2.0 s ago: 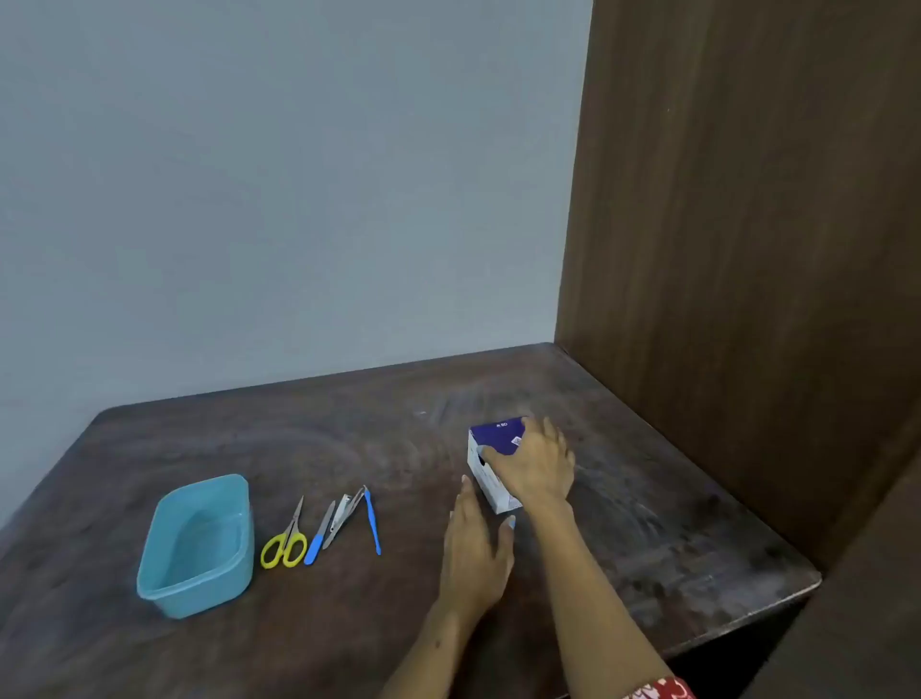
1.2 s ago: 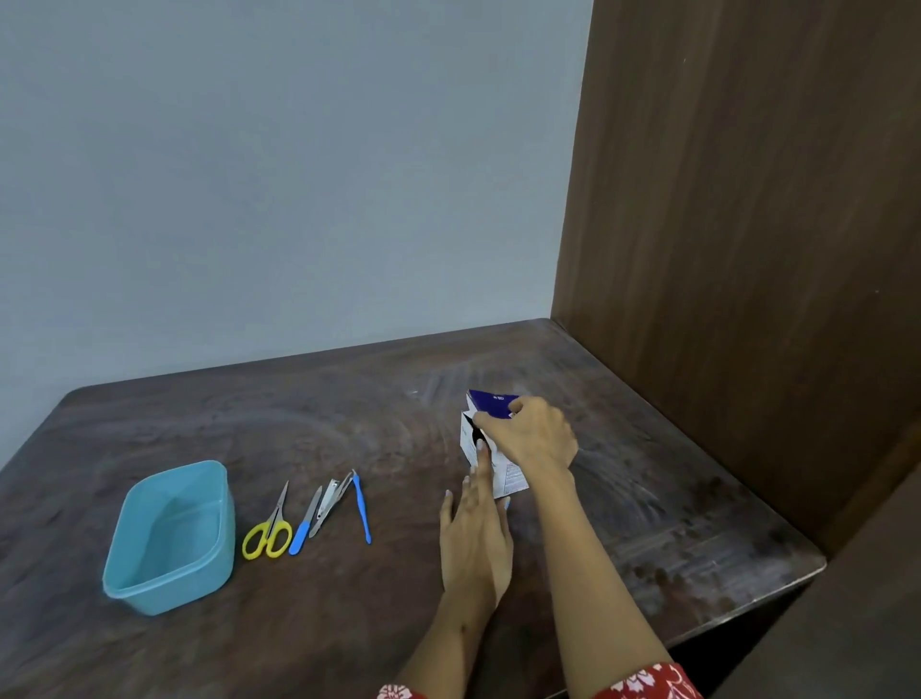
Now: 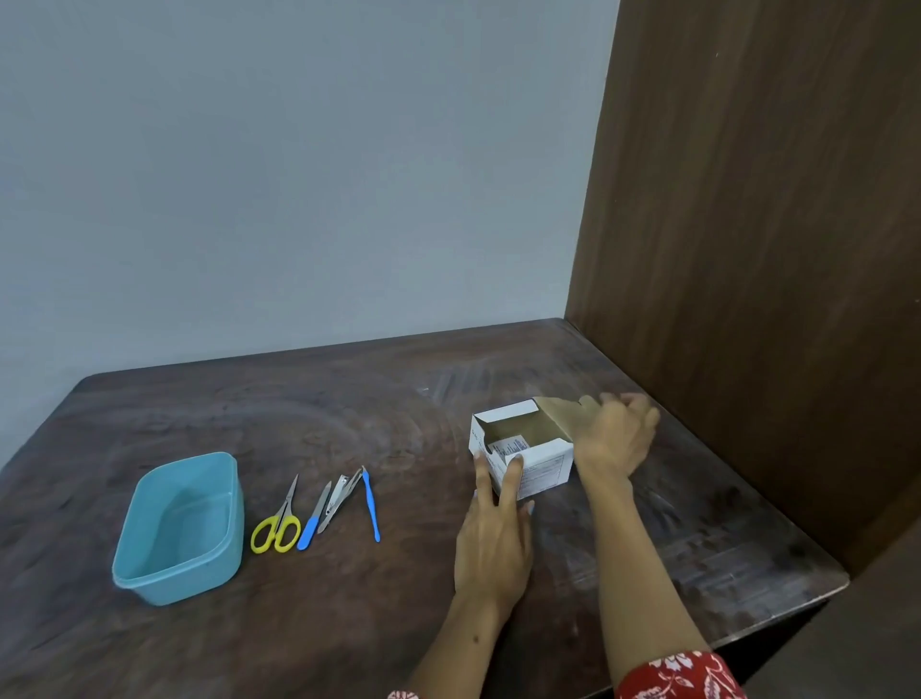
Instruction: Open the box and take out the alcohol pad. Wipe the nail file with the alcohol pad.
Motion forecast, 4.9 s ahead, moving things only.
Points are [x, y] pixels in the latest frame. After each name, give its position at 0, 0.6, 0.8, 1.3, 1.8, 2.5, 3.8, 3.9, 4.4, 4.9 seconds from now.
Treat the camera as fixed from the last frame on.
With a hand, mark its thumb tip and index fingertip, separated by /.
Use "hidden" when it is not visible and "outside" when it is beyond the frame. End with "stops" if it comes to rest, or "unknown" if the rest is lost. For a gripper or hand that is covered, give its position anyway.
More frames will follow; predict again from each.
small white alcohol pad: hidden hidden hidden [527, 424] [625, 381] [611, 375] [473, 434] [456, 436] [400, 520] hidden
left hand: [529, 501]/[518, 454] [532, 499]/[514, 452] [530, 497]/[507, 447] [527, 503]/[501, 447] [521, 514]/[502, 448] [514, 517]/[493, 448] [449, 535]/[423, 473] [409, 540]/[385, 481] [302, 614]/[302, 564] [334, 525]/[340, 491]
right hand: [596, 412]/[601, 403] [523, 444]/[523, 427] [528, 439]/[521, 427] [529, 400]/[516, 409] [639, 401]/[627, 369] [613, 375]/[597, 384] [492, 435]/[471, 427] [468, 441]/[449, 431] [392, 534]/[393, 507] [390, 493]/[391, 498]

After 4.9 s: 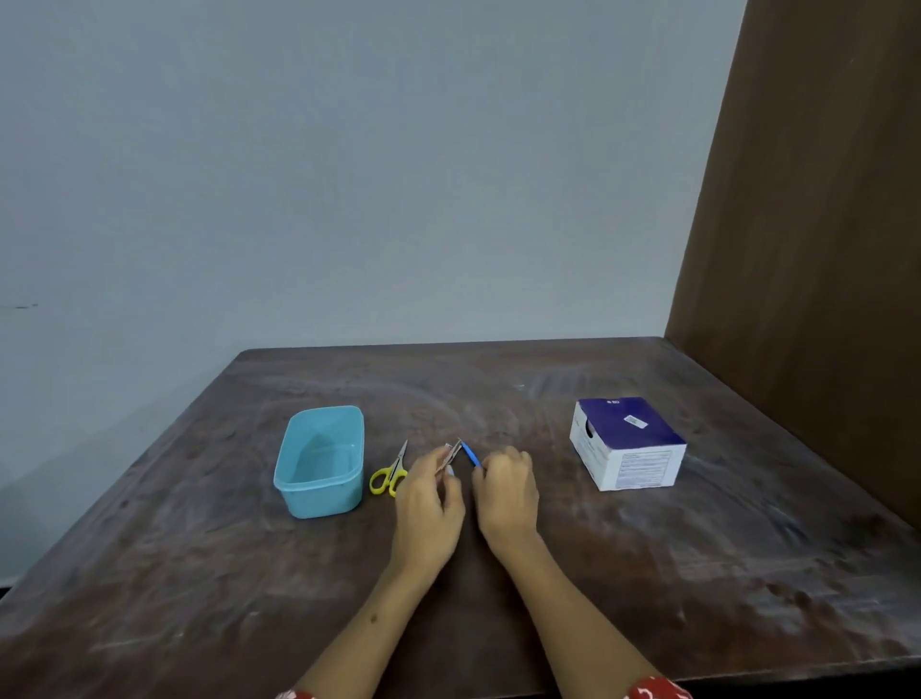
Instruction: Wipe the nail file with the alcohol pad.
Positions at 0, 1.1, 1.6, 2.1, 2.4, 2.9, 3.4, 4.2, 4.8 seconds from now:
small white alcohol pad: hidden [462, 431] [454, 433] [462, 430] [473, 422] [469, 423] [467, 427] [483, 419] [475, 423]
slim blue nail tool with metal tip: [473, 458] [446, 420] [454, 418] [466, 423] [476, 424] [473, 429] stops
left hand: [445, 475]/[451, 446] [452, 445]/[454, 422] [450, 447]/[459, 420] [454, 454]/[463, 431] [473, 458]/[479, 433] [467, 466]/[478, 443] [461, 467]/[476, 443] [463, 468]/[477, 443] [450, 471]/[468, 442]
right hand: [491, 462]/[490, 470] [468, 441]/[467, 421] [459, 438]/[456, 429] [462, 430]/[463, 422] [475, 422]/[472, 421] [470, 424]/[470, 422] [468, 427]/[468, 426] [481, 422]/[479, 415] [476, 425]/[474, 417]

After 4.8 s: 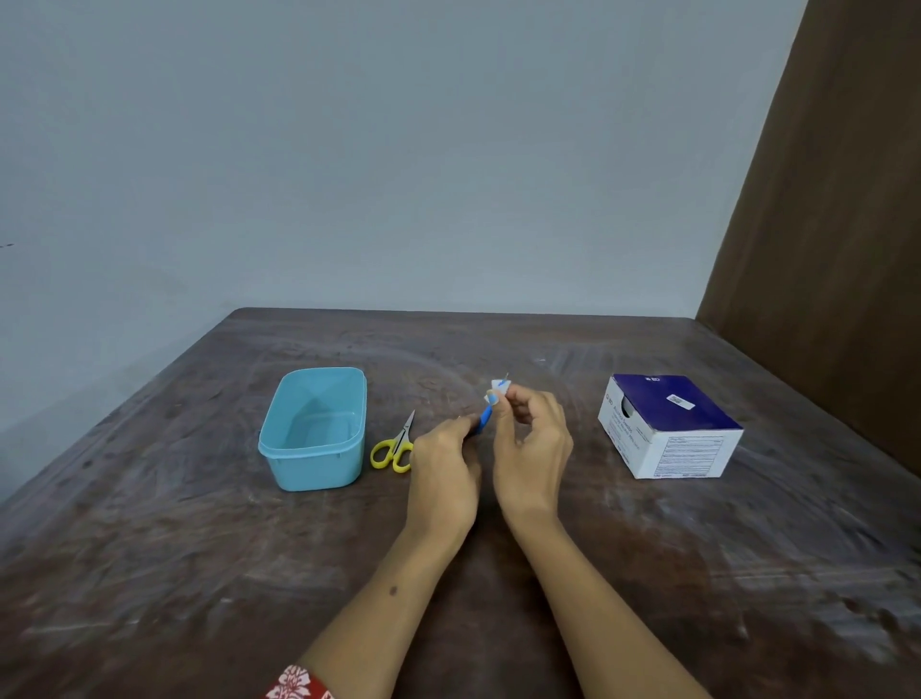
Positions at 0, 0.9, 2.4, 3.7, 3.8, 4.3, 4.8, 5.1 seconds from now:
small white alcohol pad: [498, 391] [505, 385] [478, 404] [461, 425] [465, 429] [461, 425] stops
slim blue nail tool with metal tip: [491, 406] [497, 407] [483, 391] [462, 409] [463, 409] [464, 409] [463, 401] [463, 401]
left hand: [464, 446]/[486, 414] [481, 437]/[490, 412] [464, 430]/[480, 408] [446, 392]/[446, 382] [448, 392]/[448, 382] [449, 394]/[447, 382] [461, 402]/[461, 385] [460, 402]/[462, 384]
right hand: [498, 393]/[496, 384] [506, 387]/[503, 381] [474, 406]/[474, 402] [465, 430]/[465, 427] [468, 430]/[468, 430] [463, 429]/[463, 421] [464, 426]/[467, 431] [464, 425]/[466, 430]

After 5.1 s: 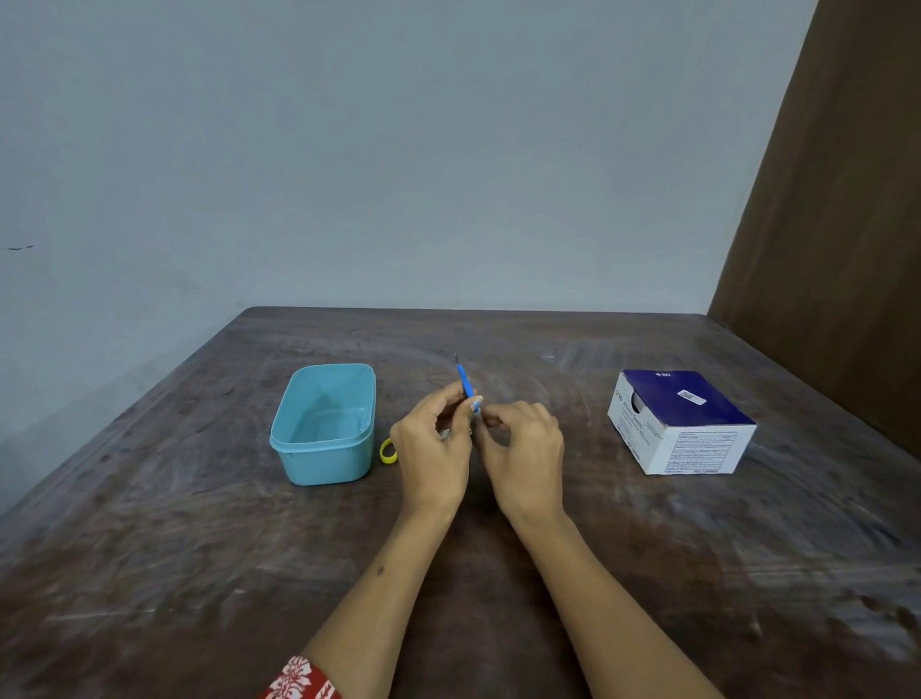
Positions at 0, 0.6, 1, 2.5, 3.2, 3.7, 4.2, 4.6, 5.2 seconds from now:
small white alcohol pad: [473, 416] [475, 412] [477, 420] [491, 401] [493, 396] [509, 389] [493, 395] [489, 400] [508, 388]
slim blue nail tool with metal tip: [472, 396] [469, 396] [471, 400] [460, 390] [495, 398] [497, 408] stops
left hand: [469, 397]/[471, 380] [467, 395]/[467, 379] [470, 397]/[468, 381] [460, 400]/[460, 384] [485, 431]/[496, 408] [467, 433]/[485, 408] stops
right hand: [473, 421]/[476, 426] [471, 425]/[474, 427] [472, 425]/[477, 437] [497, 405]/[488, 386] [498, 397]/[493, 384] [509, 390]/[507, 381] [493, 396]/[493, 388] [489, 396]/[490, 390] [509, 386]/[511, 379]

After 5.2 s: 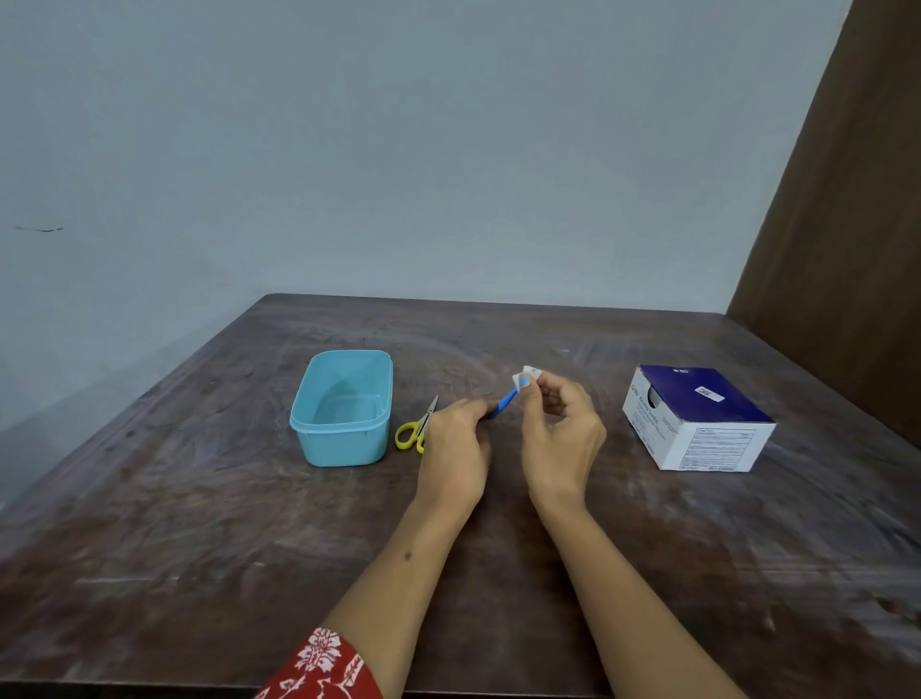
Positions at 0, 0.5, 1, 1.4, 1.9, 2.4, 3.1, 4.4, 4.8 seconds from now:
small white alcohol pad: [525, 378] [520, 380] [513, 384] [508, 387] [507, 385] [504, 388] [532, 373] [508, 384] [528, 377]
right hand: [526, 376]/[528, 369] [522, 375]/[525, 371] [514, 382]/[518, 375] [506, 384]/[509, 380] [507, 384]/[510, 379] [499, 387]/[501, 385] [534, 371]/[532, 366] [507, 382]/[508, 378] [525, 374]/[528, 369]

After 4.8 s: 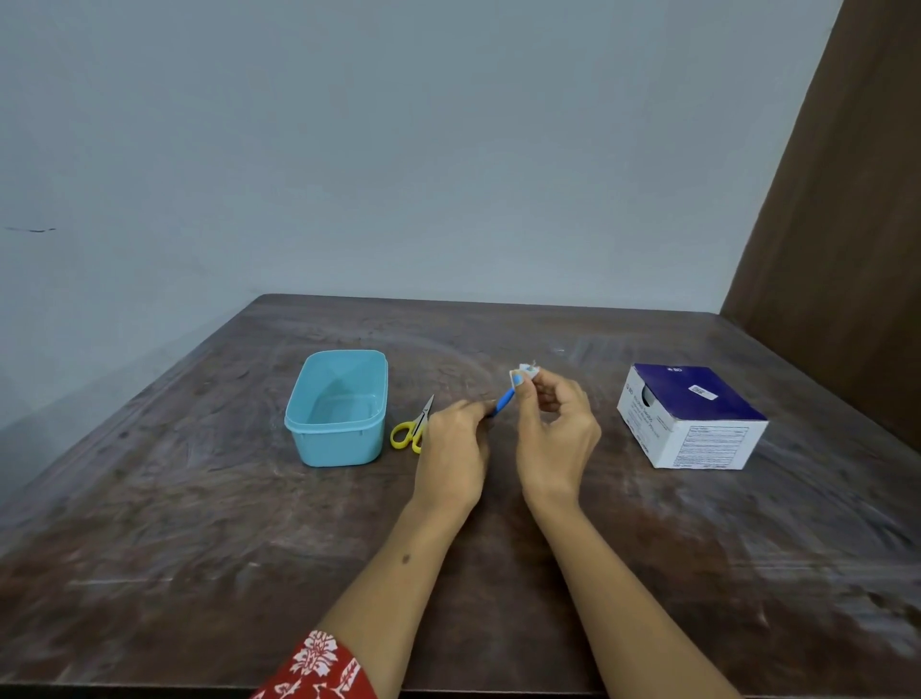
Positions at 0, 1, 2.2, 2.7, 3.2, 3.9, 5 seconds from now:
small white alcohol pad: [522, 376] [532, 370] [492, 388] [478, 410] [477, 409] [492, 408] [487, 414]
slim blue nail tool with metal tip: [508, 396] [509, 394] [490, 388] [477, 393] [477, 392] [486, 388] [474, 375]
left hand: [478, 417]/[496, 395] [477, 415]/[493, 392] [484, 385]/[480, 367] [468, 372]/[470, 366] [468, 374]/[471, 365] [486, 384]/[481, 371] [474, 384]/[473, 367]
right hand: [520, 373]/[523, 369] [531, 368]/[533, 362] [489, 398]/[492, 391] [485, 416]/[485, 414] [479, 415]/[483, 411] [491, 412]/[493, 420] [486, 415]/[491, 439]

